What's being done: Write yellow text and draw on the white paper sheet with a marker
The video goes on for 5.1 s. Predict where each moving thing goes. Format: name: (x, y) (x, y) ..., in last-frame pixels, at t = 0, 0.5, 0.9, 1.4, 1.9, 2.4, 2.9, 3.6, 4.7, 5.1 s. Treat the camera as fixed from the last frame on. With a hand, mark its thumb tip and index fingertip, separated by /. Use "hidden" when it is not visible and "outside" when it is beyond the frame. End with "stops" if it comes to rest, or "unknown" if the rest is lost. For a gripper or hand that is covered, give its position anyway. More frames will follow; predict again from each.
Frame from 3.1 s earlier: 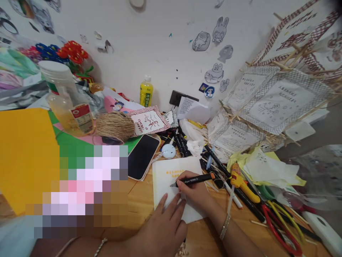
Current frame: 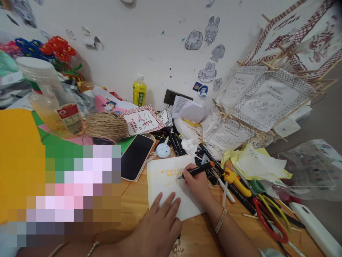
black marker with orange end: (196, 171) (197, 170) (199, 169) (202, 166) (223, 163) (202, 173) (203, 175) (194, 181) stops
left hand: (177, 234)/(175, 225) (178, 233)/(175, 225) (178, 232)/(175, 224) (178, 232)/(175, 224) (178, 228)/(171, 225) (180, 231)/(169, 223) (180, 230)/(170, 224) (180, 231)/(172, 224) stops
right hand: (184, 171)/(186, 177) (188, 172)/(188, 177) (190, 173)/(190, 176) (193, 171)/(194, 175) (207, 158)/(207, 164) (194, 168)/(192, 159) (189, 168)/(186, 163) (177, 179)/(179, 186) (180, 184)/(182, 190) (179, 183)/(181, 190)

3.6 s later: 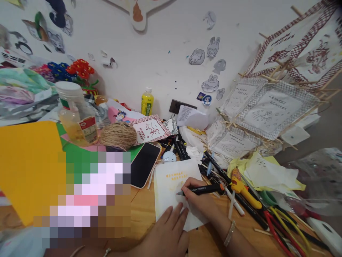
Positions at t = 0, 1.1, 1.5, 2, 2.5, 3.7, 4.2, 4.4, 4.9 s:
black marker with orange end: (201, 190) (203, 190) (202, 189) (202, 189) (203, 186) (224, 198) (222, 195) (221, 193) (219, 190)
white paper sheet with yellow writing: (180, 193) (176, 198) (176, 198) (176, 198) (176, 197) (175, 199) (176, 198) stops
right hand: (184, 188)/(186, 194) (187, 192)/(189, 198) (186, 192)/(188, 198) (188, 192)/(190, 198) (188, 189)/(189, 195) (202, 186)/(199, 177) unknown

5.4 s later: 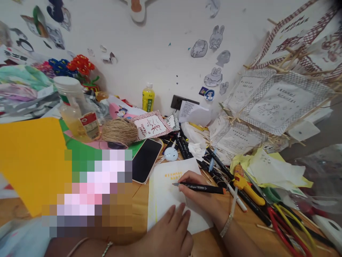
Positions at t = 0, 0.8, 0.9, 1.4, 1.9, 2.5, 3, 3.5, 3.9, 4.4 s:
black marker with orange end: (200, 188) (194, 184) (193, 185) (196, 183) (197, 181) (201, 179) (204, 177) (208, 174) (202, 179) (194, 185)
left hand: (190, 244)/(184, 233) (186, 253)/(188, 234) (186, 250)/(187, 234) (183, 248)/(185, 234) (182, 248)/(184, 234) (181, 246)/(184, 234) (181, 244)/(184, 233) (181, 245)/(184, 233) (182, 248)/(185, 234) (184, 249)/(185, 233)
right hand: (181, 184)/(181, 185) (176, 188)/(178, 194) (176, 188)/(178, 194) (180, 188)/(183, 193) (183, 187)/(185, 192) (189, 186)/(190, 191) (194, 184)/(196, 189) (198, 182)/(200, 186) (187, 183)/(188, 187) (177, 192)/(176, 194)

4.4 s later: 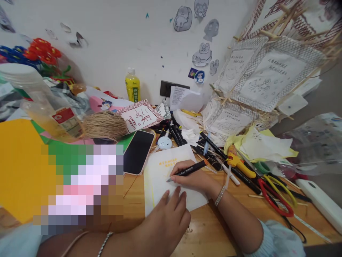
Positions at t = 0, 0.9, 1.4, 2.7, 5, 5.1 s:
black marker with orange end: (189, 170) (198, 163) (200, 162) (202, 158) (243, 201) (221, 171)
right hand: (172, 178)/(171, 180) (185, 173)/(186, 177) (190, 170)/(190, 174) (191, 166)/(192, 169) (196, 171)/(198, 166) (193, 159)/(191, 156)

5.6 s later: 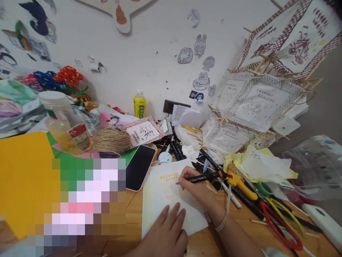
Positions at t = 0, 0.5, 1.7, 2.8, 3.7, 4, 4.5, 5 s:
black marker with orange end: (200, 178) (192, 179) hidden (198, 183) (205, 175) (206, 173) (196, 186) (199, 179)

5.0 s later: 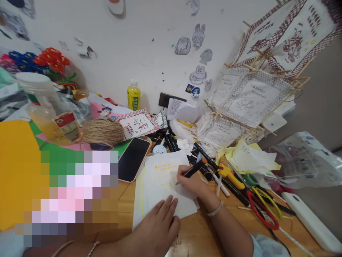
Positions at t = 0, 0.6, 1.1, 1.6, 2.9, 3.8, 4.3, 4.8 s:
black marker with orange end: (191, 171) (201, 165) (182, 181) (179, 183) (180, 183) (179, 182) (182, 180) (178, 182)
white paper sheet with yellow writing: (168, 185) (169, 185) (168, 186) (168, 188) (168, 187) (168, 186) (172, 191) (170, 190)
left hand: (174, 238)/(176, 220) (174, 236)/(175, 220) (180, 236)/(179, 225) (179, 239)/(179, 227) (180, 237)/(179, 227) (181, 230)/(177, 226) (181, 232)/(177, 229) (183, 231)/(189, 223)
right hand: (179, 178)/(182, 181) (191, 174)/(194, 176) (168, 183)/(166, 173) (165, 184)/(161, 184) (166, 184)/(162, 183) (166, 185)/(162, 184) (167, 181)/(166, 179) (167, 182)/(164, 179)

